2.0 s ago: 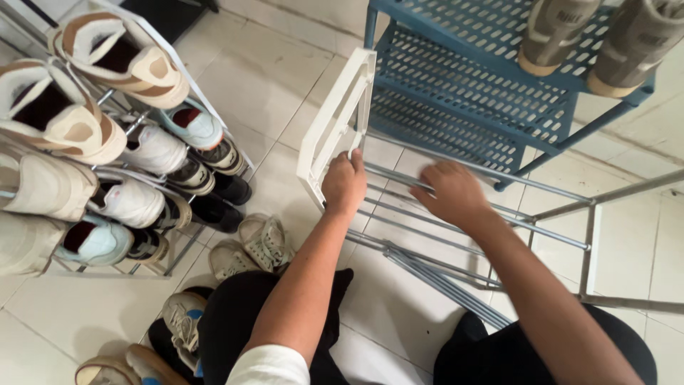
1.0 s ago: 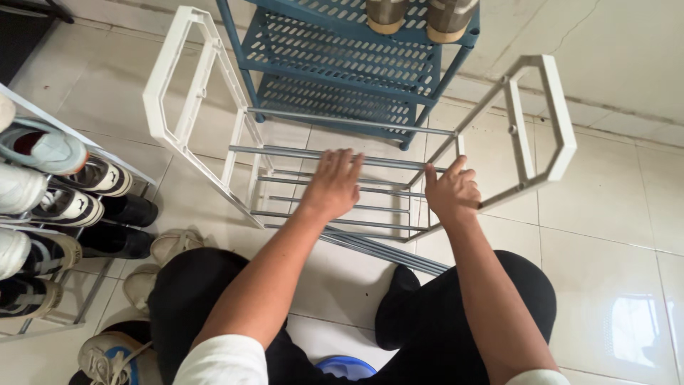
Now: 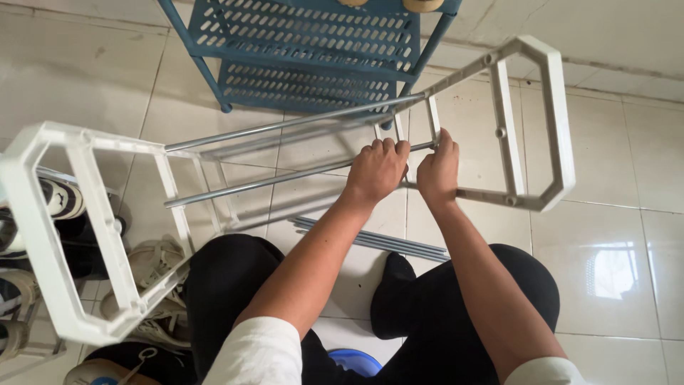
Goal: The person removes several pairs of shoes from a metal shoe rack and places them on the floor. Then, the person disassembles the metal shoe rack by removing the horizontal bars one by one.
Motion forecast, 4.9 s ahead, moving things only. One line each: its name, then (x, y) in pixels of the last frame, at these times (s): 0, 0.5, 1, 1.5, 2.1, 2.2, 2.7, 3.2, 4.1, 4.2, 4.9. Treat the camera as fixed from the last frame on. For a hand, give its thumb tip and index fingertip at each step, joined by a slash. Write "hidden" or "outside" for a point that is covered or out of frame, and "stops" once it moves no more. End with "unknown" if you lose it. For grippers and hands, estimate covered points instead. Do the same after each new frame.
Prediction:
white shoe rack with metal bars: (310, 171) (299, 163) (306, 162) (303, 160) (297, 159) (296, 156) (299, 133) (303, 144) (298, 159) stops
gray metal rod: (301, 173) (292, 170) (294, 169) (293, 172) (267, 169) (267, 171) (258, 171) (266, 147) (265, 155) (295, 160) (418, 222)
left hand: (398, 156)/(394, 155) (405, 158)/(397, 153) (406, 154)/(405, 150) (404, 150)/(399, 152) (407, 162)/(381, 168) (402, 163)/(383, 166) (364, 155)/(362, 151) (339, 148)/(347, 139) (365, 176)/(367, 152) (356, 172)/(359, 161) (334, 213)/(322, 207)
right hand: (437, 153)/(443, 130) (413, 165)/(437, 139) (418, 163)/(429, 158) (417, 158)/(428, 158) (417, 162)/(427, 154) (417, 161)/(428, 153) (431, 129)/(442, 115) (427, 141)/(435, 135) (397, 182)/(389, 175) (428, 190)/(415, 185) (436, 231)/(437, 227)

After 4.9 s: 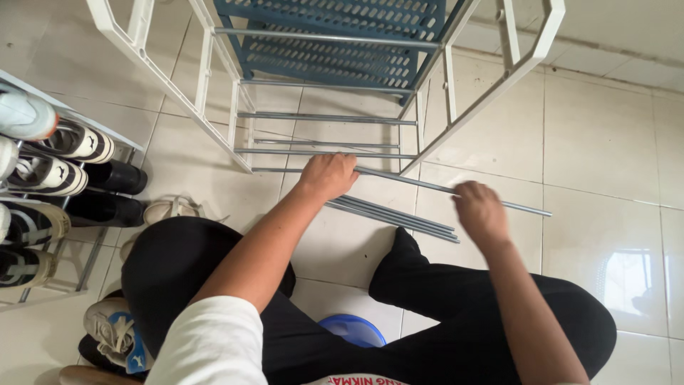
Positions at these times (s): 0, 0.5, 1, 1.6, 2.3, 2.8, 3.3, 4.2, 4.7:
white shoe rack with metal bars: (328, 107) (328, 107) (328, 107) (328, 107) (328, 107) (339, 133) (332, 157) (324, 171) (315, 180)
gray metal rod: (438, 188) (395, 206) (394, 209) (386, 207) (384, 213) (384, 213) hidden hidden hidden
gray metal rod: (326, 37) (326, 37) (326, 37) (326, 37) (326, 37) (326, 37) (326, 37) (314, 131) (302, 138)
left hand: (356, 175)/(345, 168) (326, 196)/(322, 165) (313, 205)/(303, 173) (304, 198)/(295, 172) (314, 154)/(314, 136) (262, 126)/(232, 97) (232, 107)/(188, 92) (206, 108)/(199, 112) (207, 109)/(204, 114)
right hand: (456, 198)/(457, 194) (390, 207)/(390, 204) (392, 211)/(389, 206) (380, 202)/(381, 201) (418, 111)/(429, 83) (441, 136)/(478, 102) (418, 180)/(449, 144) (243, 127)/(235, 102) (216, 109)/(243, 120)

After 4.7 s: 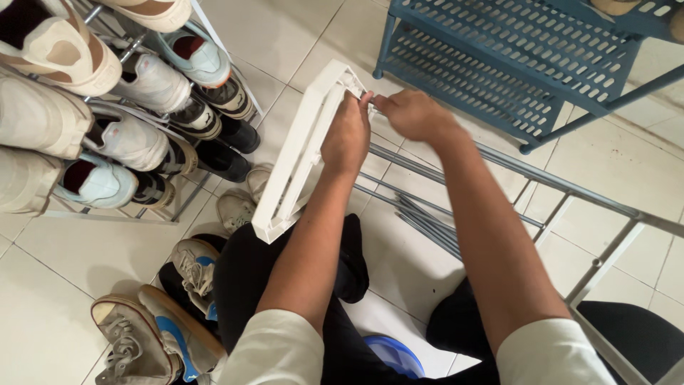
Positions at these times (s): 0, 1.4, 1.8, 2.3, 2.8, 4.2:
white shoe rack with metal bars: (460, 198) (458, 198) (453, 193) (454, 201) (457, 196) (513, 199)
gray metal rod: (497, 158) (502, 160) (501, 162) (495, 168) (499, 169) (571, 157)
left hand: (370, 95)/(359, 98) (368, 94)/(363, 96) (371, 90)/(365, 95) (367, 92)/(364, 99) (379, 87)/(386, 95) (453, 148)/(419, 111)
right hand: (377, 97)/(390, 114) (373, 99)/(380, 108) (378, 102)/(381, 97) (374, 103)/(385, 111) (379, 111)/(388, 113) outside

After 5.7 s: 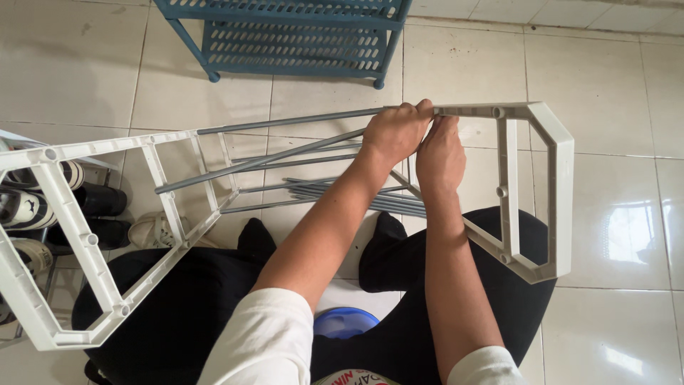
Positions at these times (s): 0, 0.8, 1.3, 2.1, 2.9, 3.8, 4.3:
white shoe rack with metal bars: (305, 171) (304, 169) (306, 168) (308, 174) (296, 162) (287, 131) (287, 131)
gray metal rod: (294, 151) (288, 147) (286, 151) (281, 148) (225, 143) (259, 154) (337, 188)
left hand: (419, 117)/(416, 116) (412, 116)/(412, 122) (409, 118)/(408, 124) (403, 123)/(405, 113) (351, 156)/(352, 150) (331, 171)/(341, 162) (289, 194)/(278, 188)
right hand: (434, 120)/(440, 124) (437, 116)/(440, 113) (434, 118)/(438, 108) (434, 116)/(437, 115) (420, 96)/(433, 86) (379, 190)/(375, 181) (429, 190)/(432, 183)

